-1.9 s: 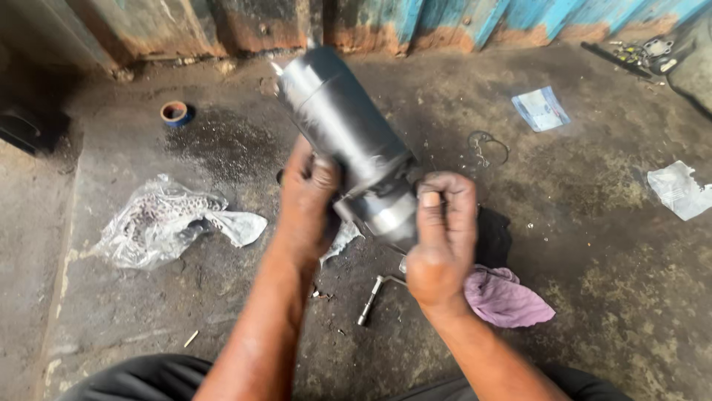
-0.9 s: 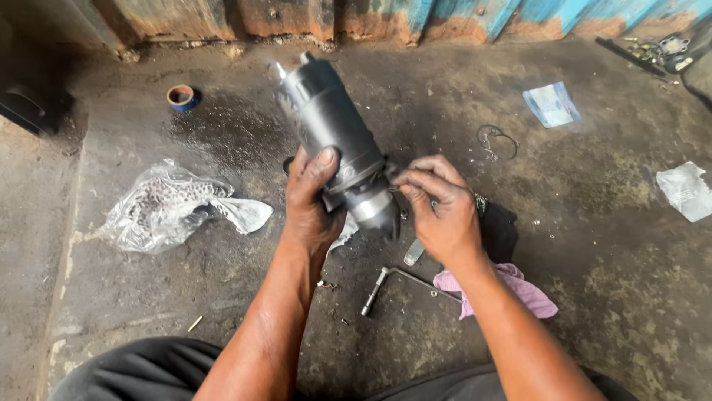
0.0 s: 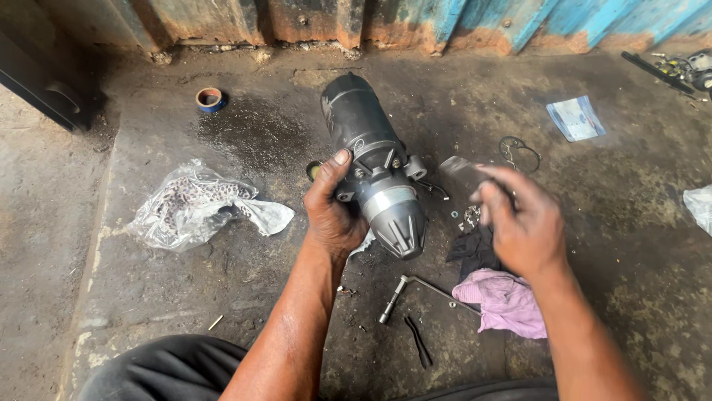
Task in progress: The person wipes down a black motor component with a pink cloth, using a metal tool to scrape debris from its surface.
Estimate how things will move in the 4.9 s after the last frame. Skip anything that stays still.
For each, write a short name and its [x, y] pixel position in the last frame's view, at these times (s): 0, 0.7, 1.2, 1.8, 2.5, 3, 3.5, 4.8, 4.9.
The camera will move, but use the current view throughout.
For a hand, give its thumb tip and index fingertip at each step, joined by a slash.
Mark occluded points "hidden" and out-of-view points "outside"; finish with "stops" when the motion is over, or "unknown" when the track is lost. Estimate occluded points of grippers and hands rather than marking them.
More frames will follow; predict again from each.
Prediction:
black and silver starter motor: [373, 162] [389, 169] [391, 173] [390, 168] [390, 167] [395, 158] [359, 160] [352, 154] [352, 153]
pink cloth: [503, 303] [503, 303] [503, 303] [503, 303] [503, 303] [503, 303] [503, 303] [501, 279] [490, 252]
flat metal scraper blade: [465, 175] [479, 202] [482, 210] [476, 204] [474, 202] [481, 200] [430, 198] [409, 267] [409, 267]
left hand: [339, 157]/[376, 142] [376, 167]/[382, 144] [388, 171]/[379, 145] [385, 165]/[384, 138] [383, 170]/[379, 136] [361, 167]/[387, 128] [339, 148]/[330, 106] [357, 160]/[344, 132] [369, 163]/[349, 133]
right hand: [479, 191]/[473, 175] [444, 218]/[429, 203] [439, 221]/[424, 212] [441, 216]/[425, 204] [438, 222]/[424, 209] [461, 211]/[442, 199] [443, 210]/[439, 187] [516, 251]/[510, 239] [527, 233]/[525, 227]

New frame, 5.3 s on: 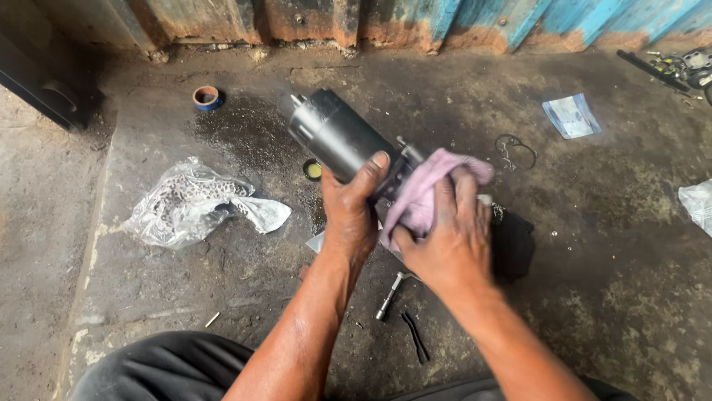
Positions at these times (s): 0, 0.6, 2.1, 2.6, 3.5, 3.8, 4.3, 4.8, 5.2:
black and silver starter motor: [354, 150] [416, 202] [397, 193] [393, 171] [394, 178] [404, 194] [406, 198] [392, 166] [412, 173]
pink cloth: [426, 192] [472, 336] [430, 335] [403, 263] [444, 274] [450, 276] [445, 290] [456, 236] [451, 240]
left hand: [382, 162]/[360, 137] [397, 214]/[440, 164] [375, 207]/[419, 154] [417, 209]/[408, 149] [408, 222]/[430, 166] [407, 225]/[431, 171] [404, 235]/[429, 168] [425, 165]/[391, 134] [448, 201]/[418, 144]
right hand: [399, 228]/[432, 173] [438, 258]/[413, 254] [433, 270]/[410, 261] [392, 238]/[410, 215] [441, 231]/[430, 220] [445, 226]/[434, 211] [458, 220]/[436, 204] [467, 211]/[452, 214] [476, 191]/[456, 194]

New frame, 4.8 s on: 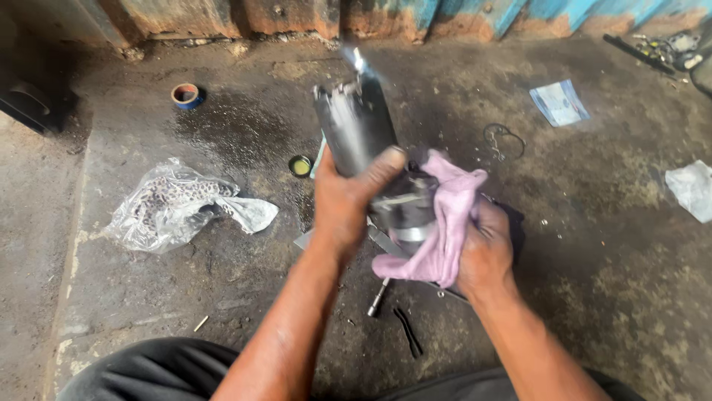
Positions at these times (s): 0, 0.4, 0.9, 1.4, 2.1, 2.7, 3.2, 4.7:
black and silver starter motor: [375, 159] [396, 165] [350, 164] [373, 168] [356, 166] [352, 157] [346, 152] [376, 154]
pink cloth: [443, 228] [439, 232] [467, 214] [400, 290] [399, 245] [390, 238] [394, 226] [386, 239]
left hand: [407, 157]/[372, 126] [431, 193]/[399, 135] [346, 172]/[367, 134] [370, 194]/[382, 138] [372, 202]/[366, 148] [367, 189]/[357, 137] [367, 173]/[355, 133] [388, 188]/[368, 124]
right hand: [453, 203]/[438, 206] [462, 182]/[442, 185] [476, 170]/[456, 169] [440, 198]/[405, 207] [403, 228]/[408, 219] [399, 236]/[391, 200] [397, 230]/[413, 205] [428, 221]/[409, 210]

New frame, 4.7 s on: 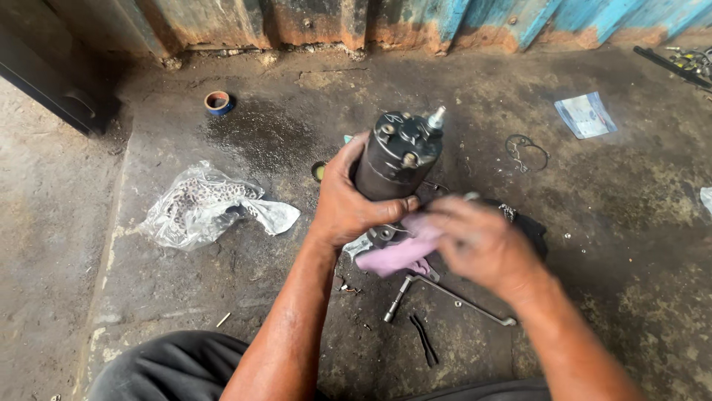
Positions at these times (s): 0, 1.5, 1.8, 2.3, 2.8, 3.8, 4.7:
black and silver starter motor: [396, 167] [340, 196] [346, 192] [348, 186] [349, 186] [350, 183] [346, 176]
pink cloth: [403, 251] [489, 251] [489, 251] [489, 251] [489, 251] [489, 251] [450, 242]
flat metal scraper blade: hidden [403, 203] [400, 198] [408, 225] [404, 223] [412, 235] [341, 347]
left hand: [407, 201]/[388, 137] [356, 156]/[355, 150] [358, 142]/[353, 140] [354, 143]/[343, 134] [354, 145]/[344, 138] [355, 148]/[344, 141] [360, 151]/[349, 146]
right hand: [446, 234]/[427, 223] [389, 208]/[386, 198] [389, 205]/[389, 196] [389, 211]/[395, 210] [388, 209]/[394, 210] [381, 251]/[384, 236] [377, 240]/[382, 204]

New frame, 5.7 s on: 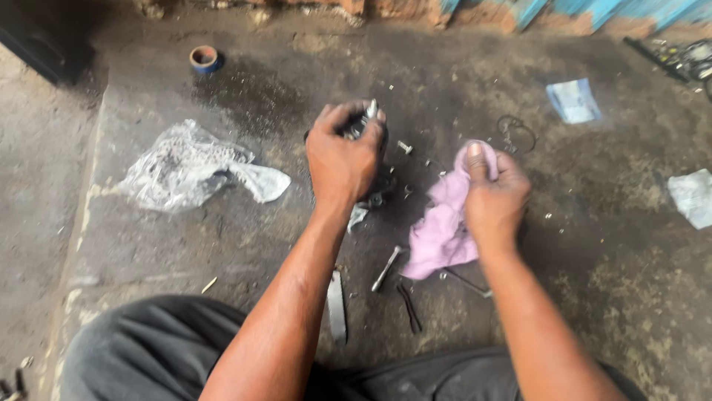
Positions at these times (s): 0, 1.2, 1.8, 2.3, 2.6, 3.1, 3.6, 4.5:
black and silver starter motor: [367, 150] [371, 173] [373, 179] [373, 178] [383, 181] [381, 171] [378, 169] [382, 176]
pink cloth: [447, 217] [451, 225] [473, 228] [471, 230] [476, 228] [436, 200] [423, 211] [427, 207]
left hand: [378, 125]/[367, 116] [388, 170]/[392, 153] [390, 171]/[401, 156] [393, 161]/[394, 148] [404, 173]/[406, 157] [405, 152]/[401, 138] [401, 149]/[398, 136] [403, 165]/[403, 150]
right hand: [407, 201]/[404, 194] [398, 210]/[399, 187] [376, 240]/[394, 188] [370, 231]/[398, 190] [372, 244]/[403, 219] [379, 230]/[393, 206] [424, 195]/[409, 193] [404, 190]/[417, 192]

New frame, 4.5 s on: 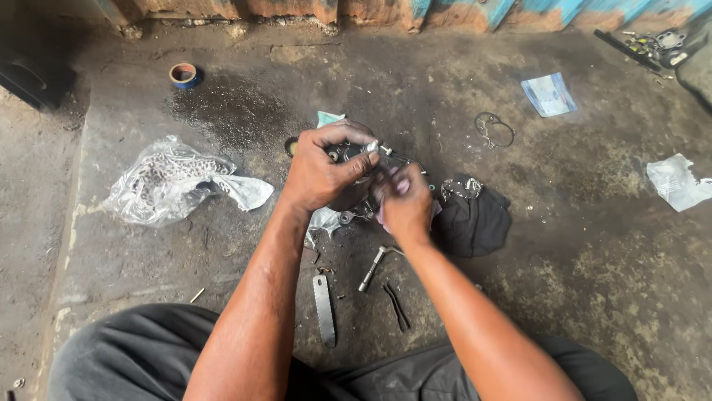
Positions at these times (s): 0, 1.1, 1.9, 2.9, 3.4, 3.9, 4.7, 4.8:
pink cloth: [400, 200] [417, 196] [397, 161] stops
flat metal scraper blade: [324, 310] [324, 310] [344, 294] [423, 183] [412, 185] [407, 178] [401, 174] [401, 174]
left hand: [373, 161]/[372, 146] [368, 158]/[366, 145] [358, 149]/[357, 138] [369, 151]/[366, 139] [369, 152]/[366, 139] [362, 149]/[361, 137] [371, 159]/[370, 144] [373, 160]/[372, 143]
right hand: [383, 186]/[396, 187] [417, 200]/[423, 174] [346, 311]/[346, 314] [407, 177]/[403, 179] [397, 180]/[395, 182] [388, 181]/[389, 180] stops

